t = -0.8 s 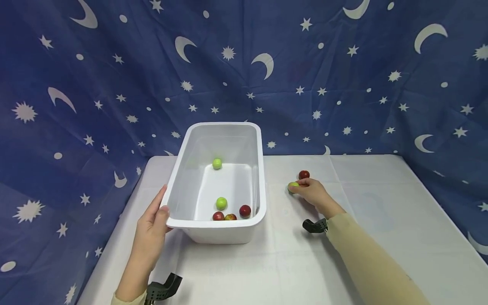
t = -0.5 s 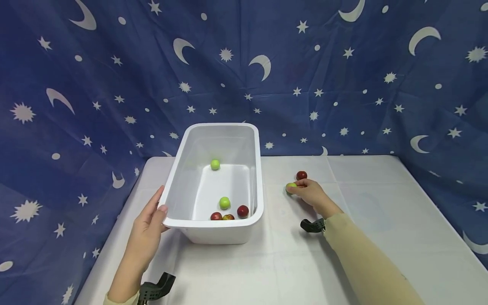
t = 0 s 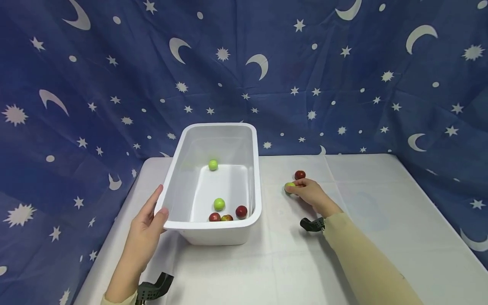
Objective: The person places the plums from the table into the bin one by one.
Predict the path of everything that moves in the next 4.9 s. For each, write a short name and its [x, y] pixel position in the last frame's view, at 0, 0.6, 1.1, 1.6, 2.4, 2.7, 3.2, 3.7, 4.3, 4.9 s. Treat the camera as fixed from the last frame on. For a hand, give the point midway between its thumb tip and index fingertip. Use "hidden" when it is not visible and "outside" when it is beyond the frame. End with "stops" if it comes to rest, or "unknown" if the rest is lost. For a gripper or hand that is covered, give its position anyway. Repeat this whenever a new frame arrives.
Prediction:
green plum: [289, 188] [291, 189] [294, 183] [291, 176] [282, 160] [276, 154] [261, 147] [241, 146] [222, 152] [215, 164]
right hand: [289, 187] [290, 187] [292, 183] [289, 176] [281, 160] [275, 154] [260, 147] [240, 146] [220, 153] [214, 166]

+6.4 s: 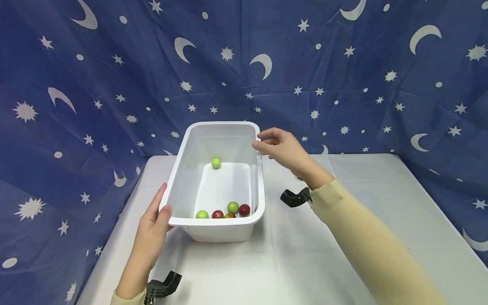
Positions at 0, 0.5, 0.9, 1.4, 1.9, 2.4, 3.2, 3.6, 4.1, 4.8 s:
red plum: [302, 176] [302, 176] [302, 176] [302, 176] [301, 174] [302, 174] [303, 174] [300, 170] [293, 164] [283, 152]
right hand: [254, 142] [289, 155] [301, 160] [304, 165] [303, 171] [302, 174] [304, 173] [299, 169] [292, 163] [281, 152]

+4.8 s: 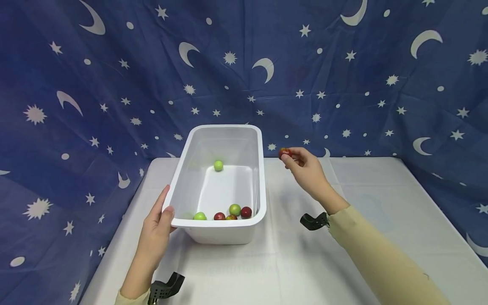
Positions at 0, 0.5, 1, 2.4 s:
red plum: [284, 154] [279, 152] [265, 143] hidden
right hand: [283, 154] [277, 153] [263, 145] unknown

